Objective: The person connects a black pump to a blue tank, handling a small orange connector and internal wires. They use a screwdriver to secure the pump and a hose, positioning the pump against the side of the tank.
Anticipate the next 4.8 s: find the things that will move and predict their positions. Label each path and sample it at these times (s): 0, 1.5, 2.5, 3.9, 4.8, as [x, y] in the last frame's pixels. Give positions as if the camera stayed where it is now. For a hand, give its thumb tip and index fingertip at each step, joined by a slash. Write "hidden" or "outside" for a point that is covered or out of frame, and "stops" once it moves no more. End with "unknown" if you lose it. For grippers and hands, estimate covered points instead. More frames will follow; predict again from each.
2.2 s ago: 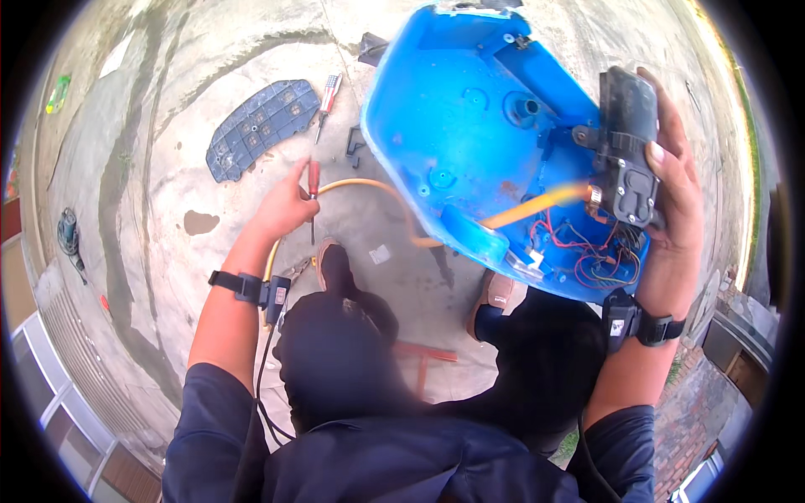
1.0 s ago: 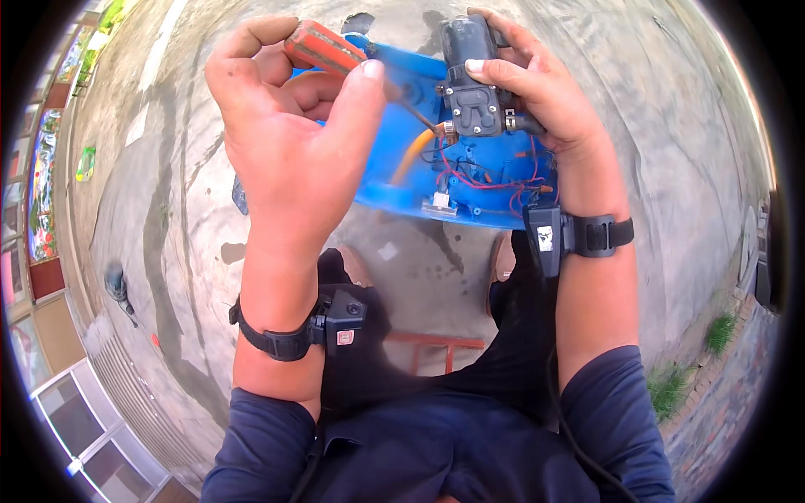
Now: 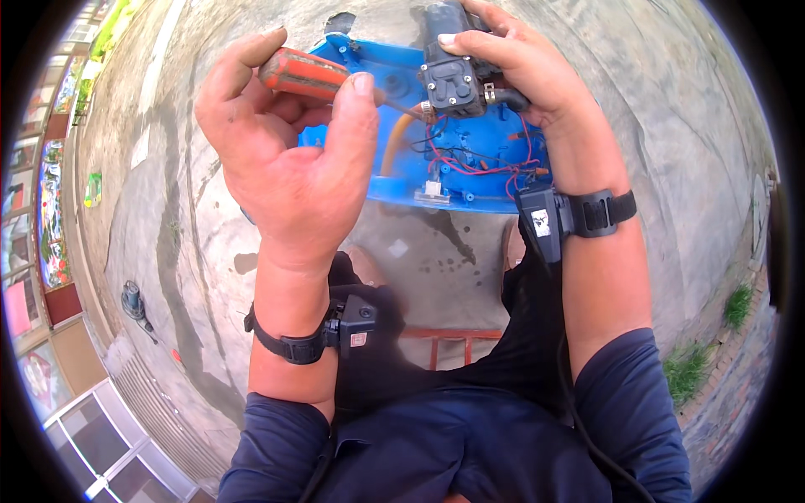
red-handled screwdriver: [342, 86] [355, 91] [362, 91] [343, 100] hidden
left hand: [357, 84]/[269, 33] [367, 93]/[290, 33] [382, 97]/[323, 29] [353, 89]/[315, 72] [397, 88]/[387, 70]
right hand: [446, 41]/[450, 15] [445, 38]/[438, 9] [447, 36]/[434, 7] [447, 38]/[447, 7] [447, 63]/[435, 16]

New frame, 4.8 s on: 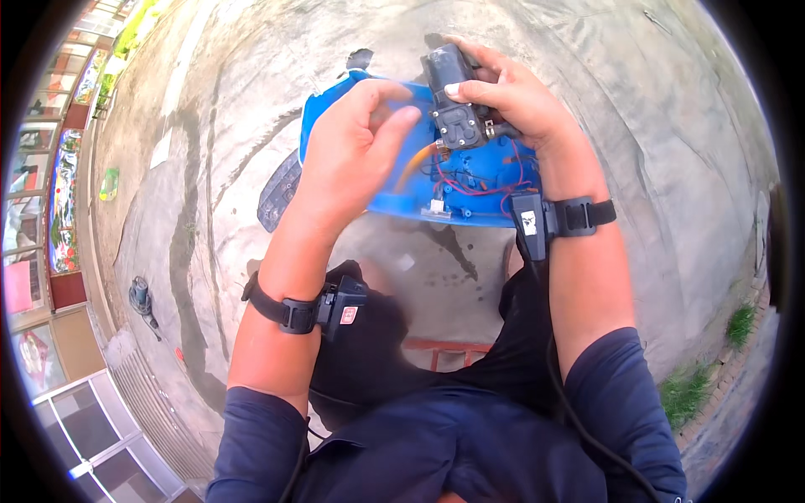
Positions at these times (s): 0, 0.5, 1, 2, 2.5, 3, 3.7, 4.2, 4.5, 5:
red-handled screwdriver: hidden hidden hidden [372, 185] [343, 195] hidden hidden hidden hidden [317, 176]
black pump: [453, 98] [431, 112] [392, 106] [390, 113] [392, 108] [391, 106] [392, 104] [392, 104] [393, 103] [399, 102]
blue plastic tank housing: [428, 151] [420, 167] [434, 167] [443, 168] [446, 168] [444, 166] [444, 167] [444, 166] stops
orange hose: [414, 165] [412, 186] [410, 175] [403, 180] [406, 180] hidden hidden hidden hidden [405, 175]
left hand: [409, 112]/[401, 97] [441, 81]/[425, 99] [383, 74]/[391, 101] [390, 85]/[387, 105] [347, 137]/[342, 120] [399, 175]/[388, 160] [423, 166]/[400, 163] [423, 164]/[402, 166] [420, 166]/[401, 160] [321, 169]/[305, 154]
right hand: [451, 92]/[444, 49] [436, 118]/[408, 41] [468, 78]/[479, 70] [439, 104]/[392, 133] [438, 107]/[403, 136] [438, 106]/[399, 136] [438, 109]/[399, 132] [435, 113]/[403, 132] [438, 111]/[407, 131] [441, 106]/[403, 140]

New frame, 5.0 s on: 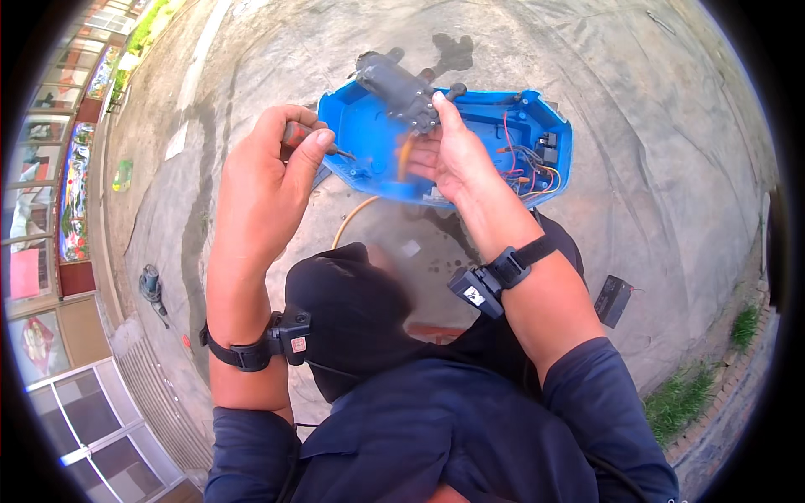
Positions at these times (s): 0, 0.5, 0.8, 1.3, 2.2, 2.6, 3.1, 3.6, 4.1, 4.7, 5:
red-handled screwdriver: [321, 146] [357, 153] [363, 155] [368, 154] [392, 156] [378, 157] [372, 158] [372, 159] [373, 160] [367, 164] [381, 161]
black pump: [398, 91] [393, 89] [393, 90] [396, 92] [392, 98] [390, 97] stops
left hand: [324, 139]/[311, 129] [362, 161]/[350, 144] [371, 161]/[352, 151] [377, 160]/[355, 153] [381, 177]/[381, 163] [375, 171]/[360, 165] [380, 163]/[363, 156] [383, 182]/[388, 165] [380, 169]/[369, 163] [366, 170]/[357, 160] [380, 172]/[366, 168]
right hand: [434, 93]/[402, 125] [431, 92]/[405, 127] [430, 93]/[405, 122] [431, 95]/[404, 122] [425, 98]/[403, 128] [422, 100]/[403, 128] [422, 100]/[400, 128] [419, 100]/[399, 128] stops

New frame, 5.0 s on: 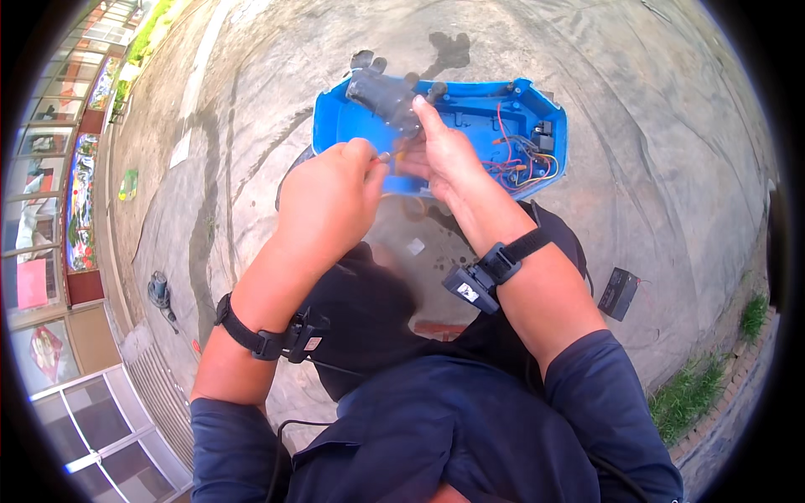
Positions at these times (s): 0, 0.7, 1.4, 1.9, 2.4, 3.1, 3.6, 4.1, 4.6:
red-handled screwdriver: [381, 157] [374, 160] [374, 163] [372, 168] hidden hidden [383, 168] [388, 174] [393, 179]
left hand: [380, 168]/[366, 164] [377, 166]/[367, 160] [385, 171]/[380, 160] [383, 171]/[375, 157] [370, 193]/[377, 165] [375, 186]/[376, 162] [379, 170]/[392, 174] [379, 191]/[373, 172] [384, 179]/[397, 186]

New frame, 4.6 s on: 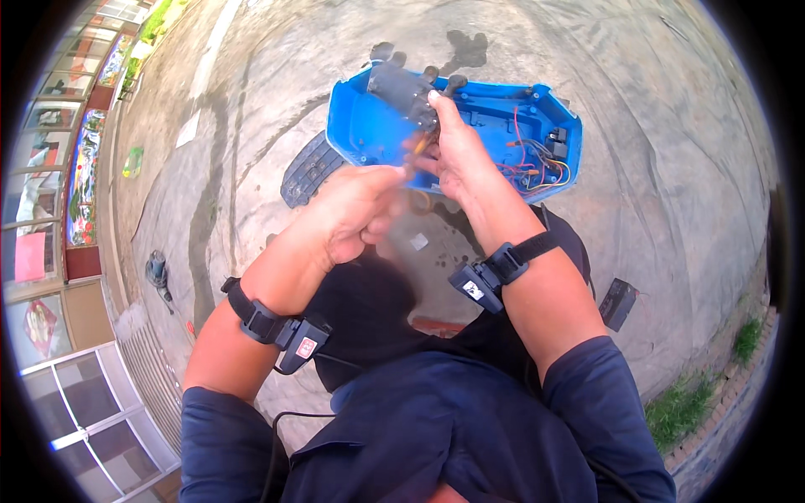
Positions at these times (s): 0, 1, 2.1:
left hand: [396, 170]/[409, 179] [404, 191]/[405, 167] [396, 168]/[415, 166]
right hand: [432, 94]/[412, 120] [414, 99]/[405, 123] [407, 104]/[402, 121]

